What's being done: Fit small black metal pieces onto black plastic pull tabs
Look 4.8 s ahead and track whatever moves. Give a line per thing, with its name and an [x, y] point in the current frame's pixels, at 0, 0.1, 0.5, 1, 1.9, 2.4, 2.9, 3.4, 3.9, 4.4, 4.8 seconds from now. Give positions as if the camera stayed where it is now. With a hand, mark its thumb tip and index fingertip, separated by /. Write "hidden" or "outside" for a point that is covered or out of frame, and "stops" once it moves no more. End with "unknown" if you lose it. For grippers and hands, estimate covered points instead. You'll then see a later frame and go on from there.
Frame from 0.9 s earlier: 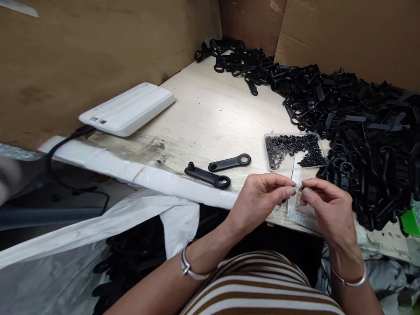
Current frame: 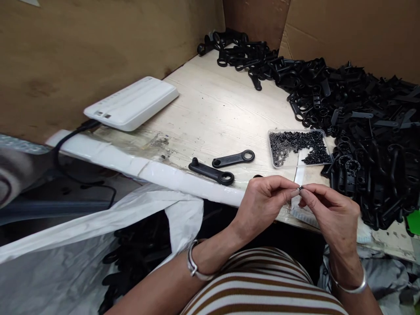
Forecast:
black plastic pull tab: [259, 177] [259, 177] [259, 177] [275, 191] [283, 193] [287, 192] [296, 192] [297, 191] [297, 192] [289, 196] [289, 195]
small black metal piece: [300, 188] [301, 188] [302, 193] [302, 195] [291, 194] [293, 195] hidden hidden hidden [298, 199] [294, 196]
left hand: [300, 192]/[303, 192] [299, 193]/[302, 194] [300, 196]/[305, 196] [265, 187]/[271, 190] [275, 195]/[276, 199] [283, 195]/[283, 194] [281, 193]/[289, 198] [292, 192]/[293, 201] [292, 192]/[293, 200] [279, 197]/[284, 196] [280, 196]/[284, 196]
right hand: [302, 190]/[299, 192] [304, 193]/[301, 193] [306, 195]/[303, 198] [306, 196]/[304, 200] [296, 197]/[292, 202] [301, 198]/[298, 202] [301, 200]/[297, 205] [299, 201]/[296, 208] [298, 201]/[295, 208] [304, 201]/[301, 206] [299, 199]/[295, 205]

